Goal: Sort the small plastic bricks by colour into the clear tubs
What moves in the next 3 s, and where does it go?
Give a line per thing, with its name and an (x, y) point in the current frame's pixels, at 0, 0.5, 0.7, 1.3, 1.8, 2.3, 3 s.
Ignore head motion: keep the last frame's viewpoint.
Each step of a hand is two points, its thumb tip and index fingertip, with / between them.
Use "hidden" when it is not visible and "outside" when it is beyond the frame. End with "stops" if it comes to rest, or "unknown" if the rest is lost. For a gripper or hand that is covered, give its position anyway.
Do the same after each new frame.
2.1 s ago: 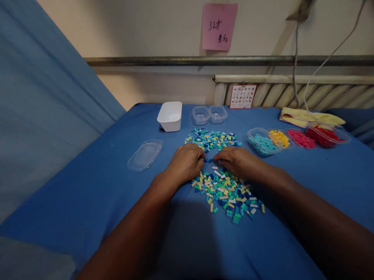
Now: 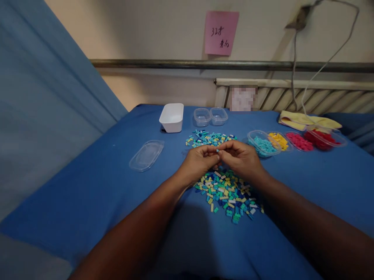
left hand: (225, 158)/(222, 154) (226, 157)/(219, 155) (228, 156)/(219, 154) (234, 162)/(226, 158) (187, 134)/(186, 133) (209, 158)/(209, 147) (206, 159)/(207, 146)
right hand: (216, 153)/(216, 151) (266, 135)/(260, 132) (241, 152)/(233, 145) (227, 166)/(226, 165) (262, 136)/(257, 134) (219, 158)/(224, 143) (203, 163)/(204, 146)

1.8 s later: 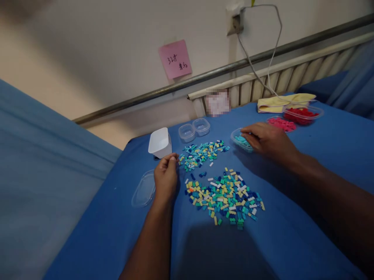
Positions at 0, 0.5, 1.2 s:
left hand: (176, 156)/(177, 155) (203, 171)/(202, 160) (202, 172)/(200, 159)
right hand: (243, 136)/(239, 134) (212, 169)/(215, 151) (199, 178)/(198, 160)

